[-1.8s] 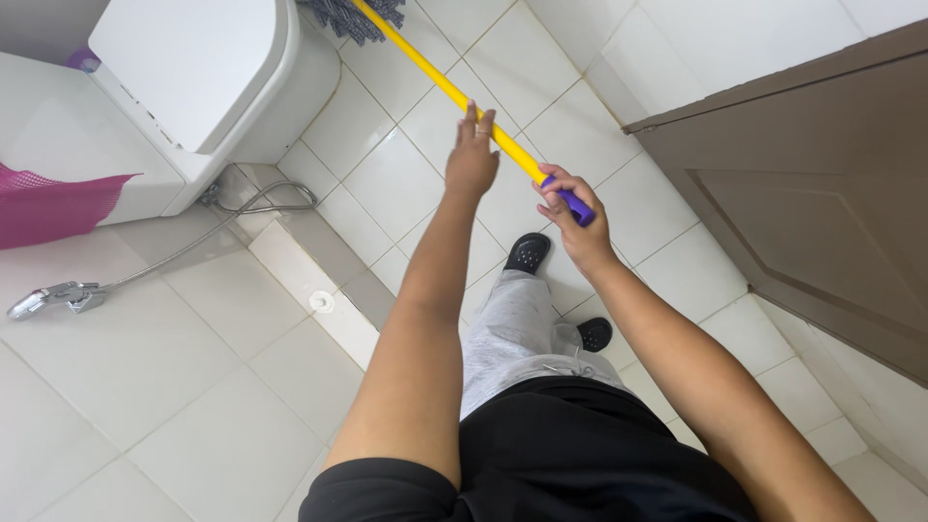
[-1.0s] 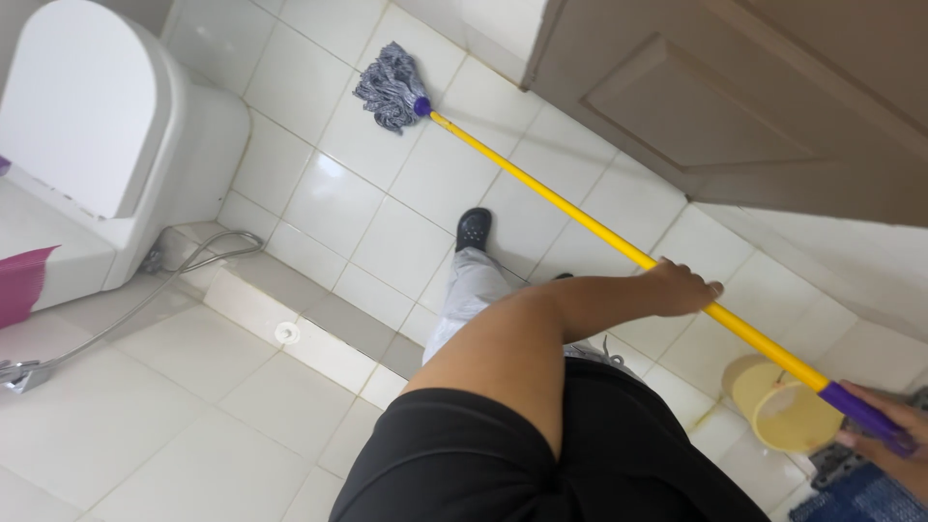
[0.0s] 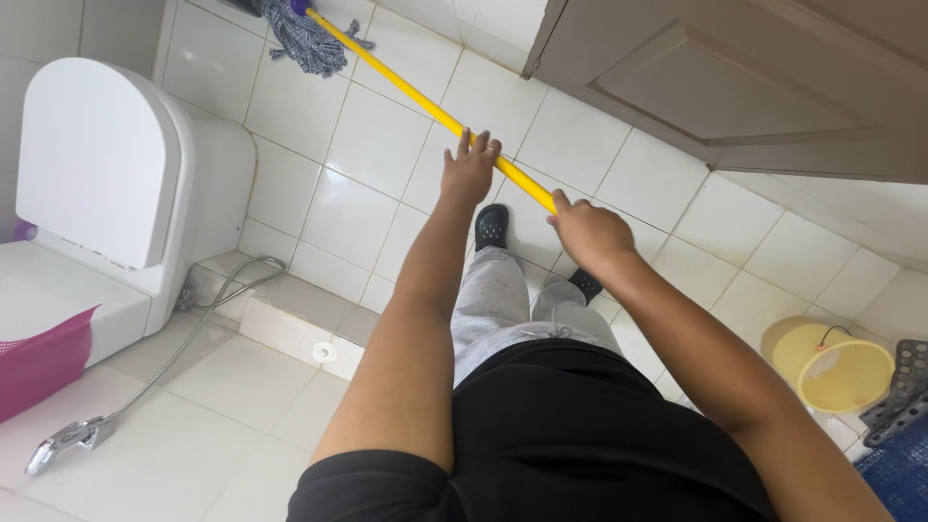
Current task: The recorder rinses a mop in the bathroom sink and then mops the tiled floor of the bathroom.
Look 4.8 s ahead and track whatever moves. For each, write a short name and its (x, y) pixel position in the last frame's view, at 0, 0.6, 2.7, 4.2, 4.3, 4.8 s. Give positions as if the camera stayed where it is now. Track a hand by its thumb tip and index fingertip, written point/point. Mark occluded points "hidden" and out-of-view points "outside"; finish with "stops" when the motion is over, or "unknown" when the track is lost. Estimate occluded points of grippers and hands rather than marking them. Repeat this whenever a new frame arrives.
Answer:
string mop with yellow handle: (413, 94) (649, 233) (667, 230) (772, 365) (756, 355) (572, 345)
left hand: (484, 163)/(494, 145) (710, 282)/(722, 263) (706, 249)/(713, 231) (741, 419)/(754, 426) (705, 399)/(714, 407) (512, 370)/(505, 382)
right hand: (550, 217)/(560, 192) outside (903, 325)/outside outside outside (389, 459)/(371, 467)

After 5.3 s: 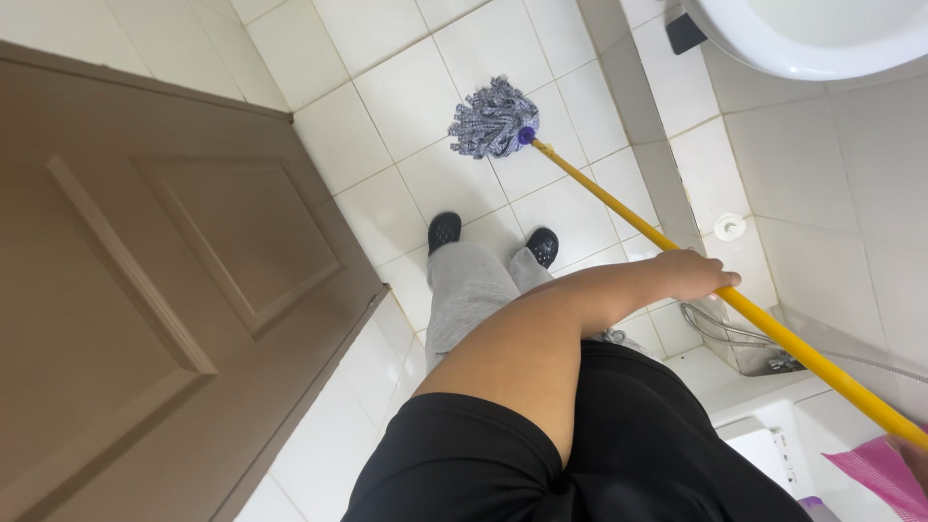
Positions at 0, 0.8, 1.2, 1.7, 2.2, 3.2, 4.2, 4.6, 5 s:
string mop with yellow handle: (645, 229) (460, 183) (466, 216) (608, 342) (600, 294) (464, 172) (517, 41) outside outside
left hand: (714, 293)/(737, 286) (482, 198)/(488, 180) (488, 229)/(501, 215) (671, 431)/(678, 426) (640, 390)/(634, 373) (505, 228)/(515, 219) (546, 123)/(558, 113) (476, 4)/(459, 1) outside

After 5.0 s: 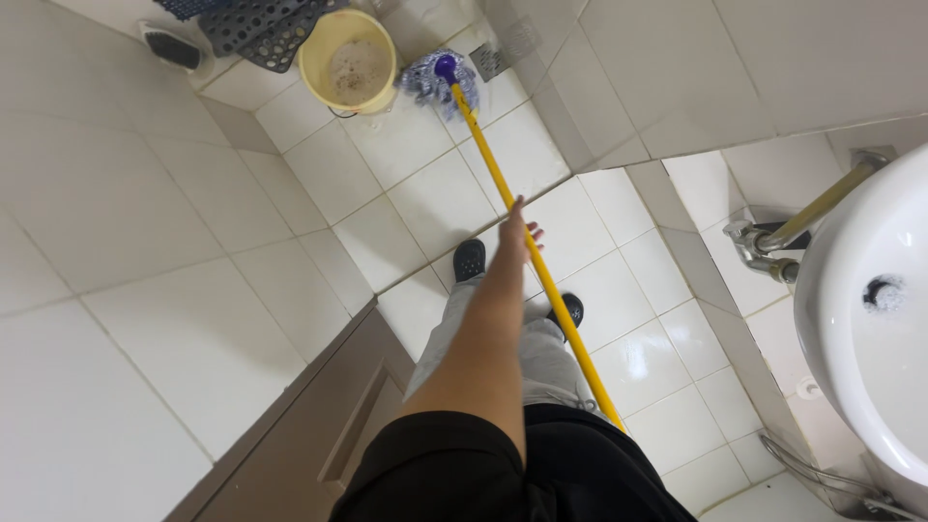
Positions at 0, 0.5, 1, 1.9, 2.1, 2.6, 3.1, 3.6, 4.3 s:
string mop with yellow handle: (519, 220) (493, 184) (504, 136) (518, 108) (504, 116) (490, 89) (496, 65) (493, 55) (487, 62)
left hand: (522, 198)/(525, 218) (522, 210)/(524, 225) (474, 116)/(494, 127) outside outside outside outside outside outside

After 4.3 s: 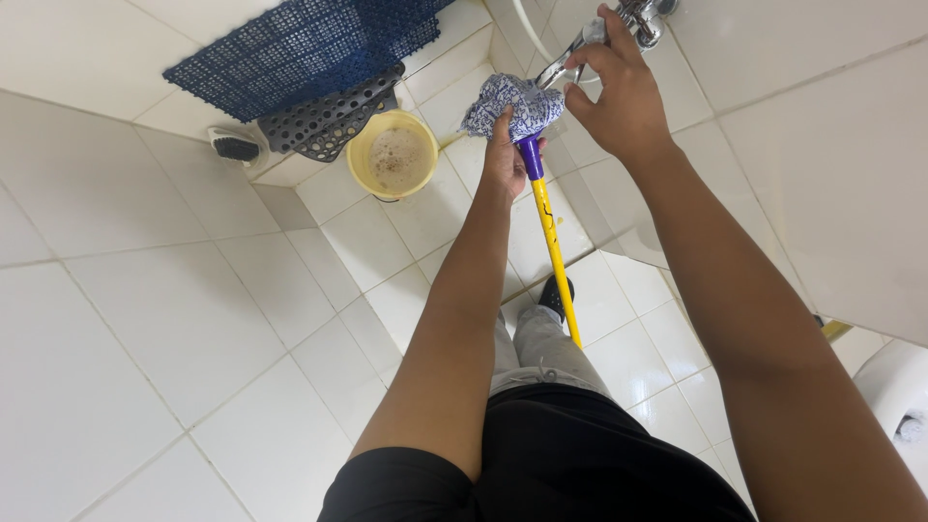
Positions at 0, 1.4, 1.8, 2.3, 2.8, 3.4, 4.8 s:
string mop with yellow handle: (547, 215) (532, 221) (522, 224) (522, 232) (527, 241) (537, 241) (548, 246)
left hand: (507, 107)/(529, 114) (487, 131)/(509, 134) (470, 137)/(494, 139) (470, 98)/(465, 118) (484, 131)/(488, 124) (513, 114)/(500, 109) (522, 104)/(513, 96)
right hand: (569, 91)/(574, 66) (535, 102)/(524, 112) (511, 120)/(506, 119) (520, 128)/(505, 112) (523, 101)/(521, 92) (540, 89)/(529, 88) (550, 88)/(546, 92)

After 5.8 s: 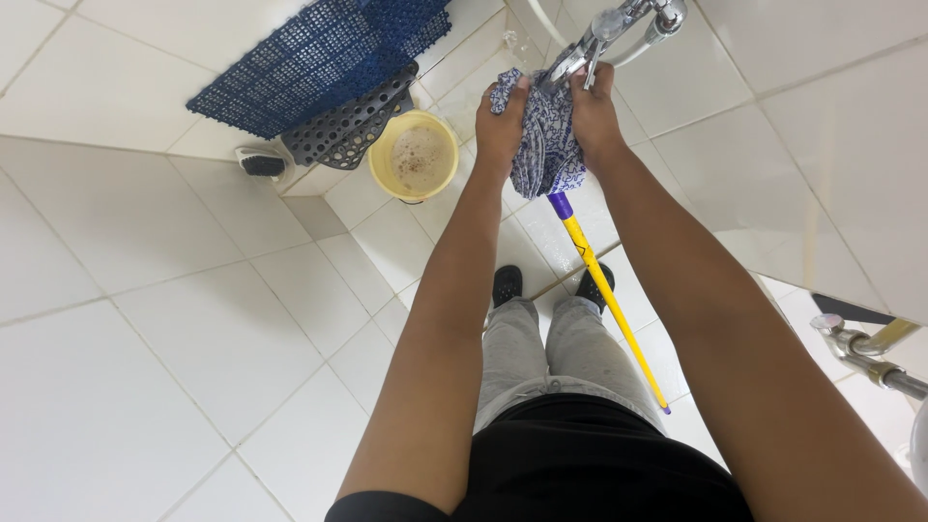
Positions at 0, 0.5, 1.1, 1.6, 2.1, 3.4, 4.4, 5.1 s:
string mop with yellow handle: (576, 235) (580, 226) (574, 230) (569, 232) (581, 240) (601, 310) (521, 416) (521, 427)
left hand: (525, 81)/(521, 81) (543, 83)/(504, 55) (510, 83)/(500, 81) (525, 100)/(489, 97) (544, 112)/(518, 98) (546, 229)/(494, 211) (433, 379)/(410, 342) (439, 378)/(430, 359)
right hand: (580, 71)/(575, 74) (556, 108)/(562, 98) (536, 104)/(557, 84) (528, 95)/(551, 90) (578, 81)/(599, 58) (565, 189)/(536, 196) (459, 357)/(450, 334) (454, 371)/(441, 336)

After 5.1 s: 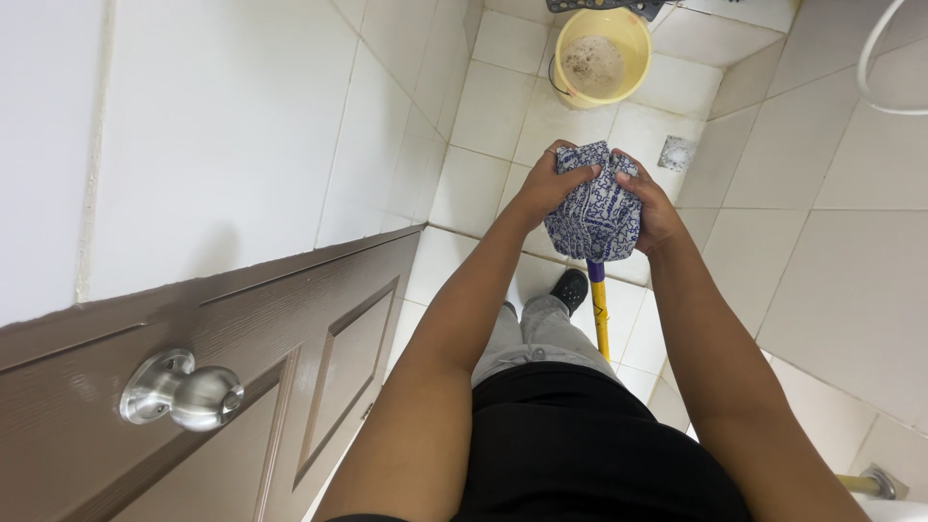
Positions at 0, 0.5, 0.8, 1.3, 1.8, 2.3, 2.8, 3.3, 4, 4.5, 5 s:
string mop with yellow handle: (596, 271) (596, 273) (596, 275) (593, 277) (592, 282) (596, 287) (596, 286) (598, 280) (605, 276) (613, 251) (598, 260)
left hand: (598, 168)/(584, 156) (598, 169)/(586, 157) (596, 170)/(585, 160) (592, 171)/(578, 147) (604, 168)/(588, 168) (598, 163)/(584, 164) (603, 161)/(598, 163) (607, 164)/(599, 163) (606, 137)/(600, 131) (599, 129)/(574, 129) (596, 139)/(582, 153)
right hand: (619, 174)/(612, 150) (615, 173)/(612, 155) (606, 181)/(609, 157) (603, 179)/(610, 164) (610, 181)/(616, 157) (599, 146)/(598, 164) (614, 148)/(608, 162) (657, 145)/(646, 138) (609, 170)/(590, 162) (661, 141)/(616, 135) (653, 149)/(604, 152)

